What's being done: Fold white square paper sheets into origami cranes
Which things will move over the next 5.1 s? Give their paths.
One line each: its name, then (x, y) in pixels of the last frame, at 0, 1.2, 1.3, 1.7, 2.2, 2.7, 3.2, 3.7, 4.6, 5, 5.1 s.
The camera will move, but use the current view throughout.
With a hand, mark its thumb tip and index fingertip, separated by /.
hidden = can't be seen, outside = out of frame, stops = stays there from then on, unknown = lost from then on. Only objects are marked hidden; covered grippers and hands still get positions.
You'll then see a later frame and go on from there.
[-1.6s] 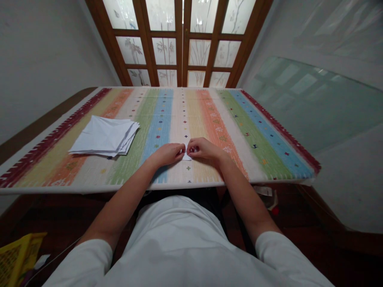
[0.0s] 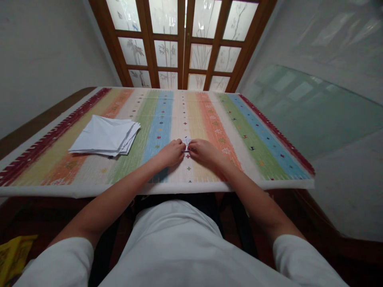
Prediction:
white origami paper crane: (187, 146) (185, 146) (185, 146) (186, 147) (186, 146) (188, 147) (187, 148) (188, 145) (186, 136) stops
left hand: (183, 152)/(184, 152) (179, 147)/(180, 149) (179, 147)/(181, 147) (180, 147)/(182, 149) (180, 148)/(182, 149) (183, 147)/(185, 146) (181, 146)/(184, 146) (184, 143)/(185, 141) (184, 141)/(181, 139) stops
right hand: (190, 151)/(189, 154) (189, 147)/(184, 147) (189, 147)/(184, 146) (190, 147)/(187, 149) (190, 150)/(188, 150) (189, 143)/(186, 145) (192, 148)/(186, 146) (187, 144)/(190, 140) (188, 146)/(194, 138) (189, 142)/(188, 141) (189, 141)/(188, 141)

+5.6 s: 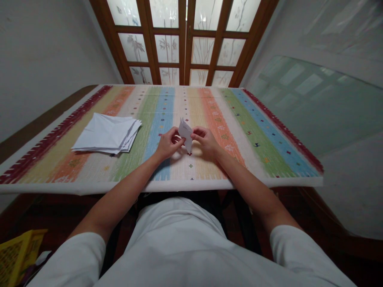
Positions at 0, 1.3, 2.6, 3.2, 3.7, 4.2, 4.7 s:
left hand: (189, 139)/(183, 136) (185, 136)/(179, 131) (185, 137)/(179, 133) (186, 136)/(186, 137) (183, 134)/(181, 141) (181, 136)/(180, 126) (186, 143)/(186, 137)

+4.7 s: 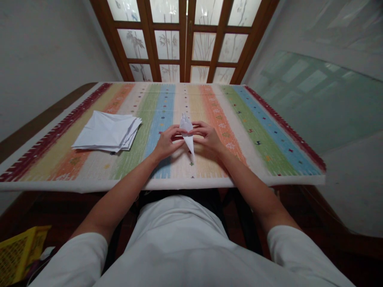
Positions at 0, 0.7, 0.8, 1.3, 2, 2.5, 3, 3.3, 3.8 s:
left hand: (187, 141)/(187, 135) (185, 137)/(180, 138) (184, 137)/(182, 138) (188, 136)/(183, 135) (189, 137)/(183, 139) (181, 135)/(181, 137) (180, 136)/(181, 134) (189, 138)/(182, 136) (187, 143)/(183, 137)
right hand: (189, 139)/(188, 136) (185, 139)/(191, 131) (185, 139)/(190, 132) (185, 140)/(188, 135) (185, 141)/(186, 137) (185, 136)/(186, 135) (185, 137)/(188, 129) (185, 139)/(187, 130) (189, 131)/(187, 124)

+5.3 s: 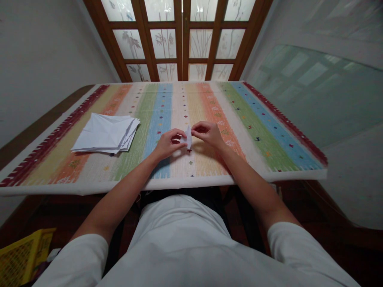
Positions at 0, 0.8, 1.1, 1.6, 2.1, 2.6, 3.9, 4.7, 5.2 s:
white origami paper crane: (189, 138) (189, 139) (183, 134) (186, 134) (185, 135) (180, 135) (184, 134) (188, 134) (188, 139)
left hand: (187, 145)/(185, 139) (188, 145)/(186, 140) (185, 141)/(178, 130) (188, 138)/(182, 137) (186, 135)/(179, 134) (179, 130)/(175, 121) (181, 136)/(179, 132) (183, 138)/(179, 134) (184, 143)/(182, 140)
right hand: (189, 133)/(191, 133) (189, 131)/(200, 129) (189, 128)/(195, 127) (186, 132)/(188, 131) (186, 134)/(187, 132) (184, 135)/(185, 134) (187, 135)/(187, 131) (192, 131)/(192, 127) (190, 138)/(189, 134)

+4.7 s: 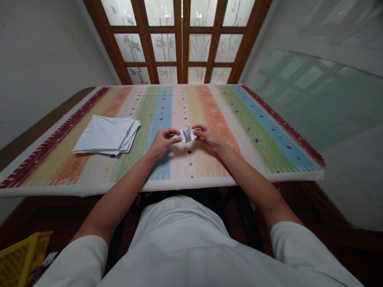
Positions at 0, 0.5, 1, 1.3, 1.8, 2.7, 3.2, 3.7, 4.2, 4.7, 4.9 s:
white origami paper crane: (187, 136) (188, 141) (186, 143) (187, 141) (186, 140) (186, 136) (186, 136) (186, 137) (239, 118) (240, 127) (247, 125)
left hand: (183, 140)/(179, 136) (184, 144)/(182, 142) (184, 143)/(182, 142) (184, 143)/(184, 141) (181, 139)/(178, 136) (175, 136)/(171, 132) (179, 140)/(174, 132) (177, 140)/(172, 128) (175, 135)/(173, 131) (166, 133)/(165, 131) (155, 136)/(148, 132)
right hand: (191, 133)/(192, 129) (189, 139)/(189, 135) (184, 140)/(185, 136) (191, 137)/(193, 135) (190, 137)/(193, 133) (196, 133)/(199, 130) (197, 133)/(199, 131) (195, 134)/(199, 131) (240, 120)/(241, 119) (247, 119)/(243, 123) (239, 115)/(238, 123)

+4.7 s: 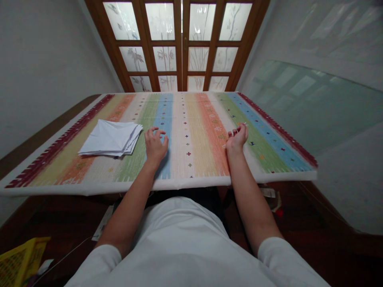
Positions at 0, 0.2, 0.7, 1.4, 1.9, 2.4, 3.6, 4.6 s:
white square paper sheet: (108, 137) (108, 137) (108, 136) (197, 150) (190, 152) (180, 154) (181, 152) (178, 148)
left hand: (167, 137)/(166, 135) (157, 140)/(150, 136) (134, 143)/(126, 139) (181, 172)/(194, 163) (170, 152)/(173, 146) (164, 147)/(161, 135) (187, 168)/(187, 164) (182, 157)/(182, 160)
right hand: (242, 124)/(240, 127) (235, 120)/(234, 127) (219, 122)/(220, 125) (217, 124)/(215, 124) (222, 155)/(201, 139) (201, 159)/(194, 143) (200, 166)/(194, 162) (192, 153)/(193, 152)

